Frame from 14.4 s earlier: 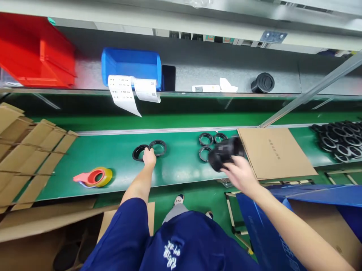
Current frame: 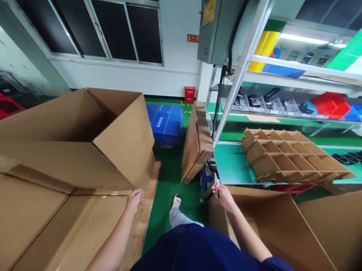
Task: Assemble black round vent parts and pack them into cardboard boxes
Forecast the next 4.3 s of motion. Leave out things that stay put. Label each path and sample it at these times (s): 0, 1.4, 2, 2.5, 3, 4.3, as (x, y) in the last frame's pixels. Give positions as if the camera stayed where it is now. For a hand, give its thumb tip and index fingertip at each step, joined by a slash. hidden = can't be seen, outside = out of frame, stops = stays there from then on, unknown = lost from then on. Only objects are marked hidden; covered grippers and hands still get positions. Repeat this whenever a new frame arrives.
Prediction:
white utility knife: (217, 185) hidden (201, 119) stops
left hand: (141, 194)/(143, 193) (199, 118)/(200, 118) stops

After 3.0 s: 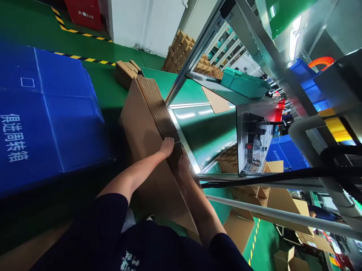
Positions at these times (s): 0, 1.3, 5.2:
left hand: (170, 146)/(172, 144) (169, 146)/(172, 147) outside

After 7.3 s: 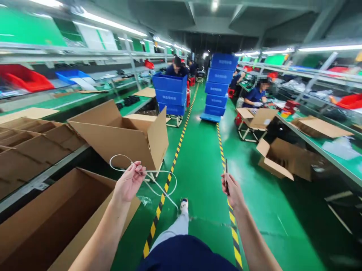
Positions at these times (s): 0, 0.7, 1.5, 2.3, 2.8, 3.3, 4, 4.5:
white utility knife: (226, 177) (211, 139) (169, 99) (145, 89) (145, 84) hidden hidden hidden
white plastic strap: (148, 175) (174, 120) (156, 99) (156, 97) (156, 96) (183, 103) (205, 112) (211, 128)
left hand: (137, 166)/(139, 164) (170, 110)/(171, 110) (152, 98)/(152, 97) unknown
right hand: (224, 174)/(221, 177) (210, 142)/(212, 145) (170, 105)/(170, 105) (144, 96)/(144, 97) (148, 97)/(149, 102) (177, 101)/(177, 104) (198, 111)/(200, 117) (194, 128)/(197, 140)

